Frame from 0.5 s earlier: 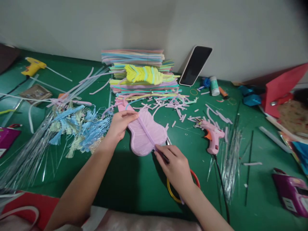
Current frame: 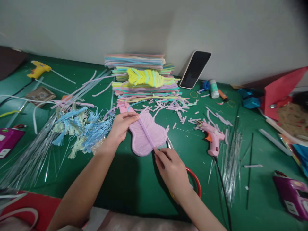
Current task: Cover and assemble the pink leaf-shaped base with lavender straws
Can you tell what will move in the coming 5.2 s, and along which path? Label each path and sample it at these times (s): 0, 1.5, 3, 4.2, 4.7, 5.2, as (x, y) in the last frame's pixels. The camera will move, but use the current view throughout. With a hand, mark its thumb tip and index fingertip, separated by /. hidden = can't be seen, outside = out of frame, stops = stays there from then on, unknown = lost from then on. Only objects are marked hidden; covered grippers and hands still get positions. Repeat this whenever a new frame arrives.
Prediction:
pink leaf-shaped base: (147, 135) (163, 125) (163, 126) (160, 130) stops
bunch of lavender pipe-cleaner straws: (154, 147) (170, 155) (169, 152) (162, 153) (147, 149) (115, 145)
left hand: (141, 117)/(138, 116) (164, 101)/(158, 98) (165, 120)/(161, 109) (153, 122)/(148, 126) (139, 122)/(137, 127) (146, 126)/(145, 125)
right hand: (159, 156)/(154, 149) (162, 140)/(159, 143) (163, 145)/(164, 149) (166, 143)/(166, 149) (205, 137)/(205, 143) (211, 136)/(220, 139)

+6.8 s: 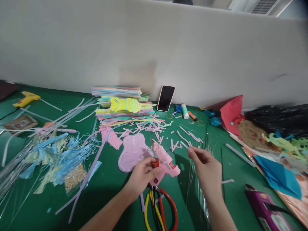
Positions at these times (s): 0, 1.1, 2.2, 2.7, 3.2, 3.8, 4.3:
pink hot glue gun: (164, 162) (177, 155) (186, 154) (181, 156) (183, 154) (154, 150) (139, 149)
long translucent glue stick: hidden hidden (176, 162) (163, 156) (116, 176) (123, 139) (124, 149)
left hand: (164, 168)/(160, 164) (97, 125)/(91, 129) (172, 220)/(164, 215) (167, 133)/(166, 140) (143, 167)/(148, 161) (129, 150)/(127, 144) (129, 157)/(128, 151)
right hand: (188, 148)/(189, 147) (170, 159)/(167, 165) (171, 162)/(163, 171) (159, 170)/(157, 170) (172, 165)/(184, 159) (155, 156)/(161, 165) (145, 153)/(150, 161)

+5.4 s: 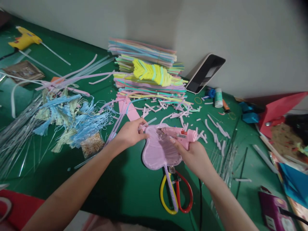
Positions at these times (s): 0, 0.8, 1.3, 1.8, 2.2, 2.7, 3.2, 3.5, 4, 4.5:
pink hot glue gun: (182, 137) (184, 145) (189, 152) (186, 150) (189, 154) (193, 167) (196, 178) (197, 183) (207, 175) (218, 158)
long translucent glue stick: (146, 124) (148, 122) (149, 122) (149, 122) (149, 122) (150, 121) (150, 122) (150, 121) (149, 121) (194, 180)
left hand: (149, 137)/(146, 129) (149, 137)/(147, 129) (150, 136)/(147, 129) (150, 136)/(147, 129) (149, 136)/(147, 129) (149, 137)/(147, 128) (150, 137)/(146, 129) (150, 137)/(147, 128) (150, 128)/(146, 120) (189, 189)/(188, 191)
right hand: (171, 139)/(178, 155) (174, 148)/(177, 160) (179, 156)/(179, 164) (176, 155)/(170, 146) (179, 158)/(174, 161) (183, 170)/(176, 159) (186, 182)/(179, 168) (186, 187)/(179, 169) (192, 179)/(186, 163) (201, 162)/(207, 162)

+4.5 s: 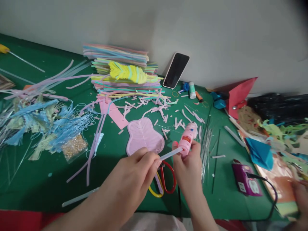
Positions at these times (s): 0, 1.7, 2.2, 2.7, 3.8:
pink hot glue gun: (188, 139) (180, 134) (195, 130) (163, 127) (157, 129)
long translucent glue stick: (164, 157) (131, 195) (255, 162) (210, 142) (193, 137)
left hand: (157, 163)/(161, 168) (164, 150)/(173, 167) (130, 134)/(128, 130) (128, 126)/(129, 121) (133, 134)/(132, 122)
right hand: (175, 145)/(181, 144) (170, 141)/(176, 137) (185, 135)/(183, 137) (156, 131)/(154, 128) (148, 131)/(149, 134)

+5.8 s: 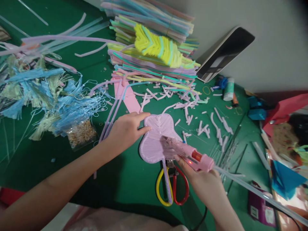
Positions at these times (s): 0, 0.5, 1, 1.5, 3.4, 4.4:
pink hot glue gun: (191, 155) (191, 155) (191, 152) (192, 160) (193, 180) (194, 170)
long translucent glue stick: (260, 194) (258, 201) (257, 193) (260, 202) (257, 228) (261, 217)
right hand: (184, 161)/(177, 159) (179, 154)/(177, 159) (179, 156)/(172, 155) (182, 167)/(175, 165) (185, 181)/(177, 181) (180, 168)/(175, 169)

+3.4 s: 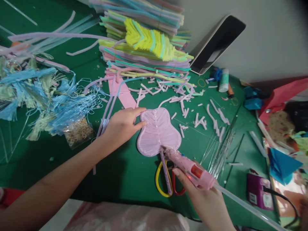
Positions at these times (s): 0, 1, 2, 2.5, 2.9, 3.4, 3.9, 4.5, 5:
bunch of lavender pipe-cleaner straws: (102, 129) (102, 129) (98, 132) (99, 133) (151, 145) (181, 164) (165, 154) (168, 141) (168, 139)
pink hot glue gun: (191, 169) (190, 160) (212, 139) (204, 126) (204, 130) stops
long translucent glue stick: (253, 210) (255, 199) (222, 197) (185, 178) (187, 196) stops
left hand: (144, 123)/(144, 111) (144, 123)/(144, 111) (111, 101)/(106, 106) (117, 112)/(108, 115) (166, 142)/(153, 142) (166, 150)/(162, 148) (157, 107)/(158, 107) (162, 99)/(158, 106) (164, 106)/(159, 103)
right hand: (183, 171)/(175, 172) (176, 159)/(172, 161) (202, 148)/(209, 140) (199, 135)/(204, 127) (213, 148)/(210, 136) (178, 145)/(176, 144) (159, 128)/(159, 128) (172, 144)/(169, 138) (171, 148)/(171, 141)

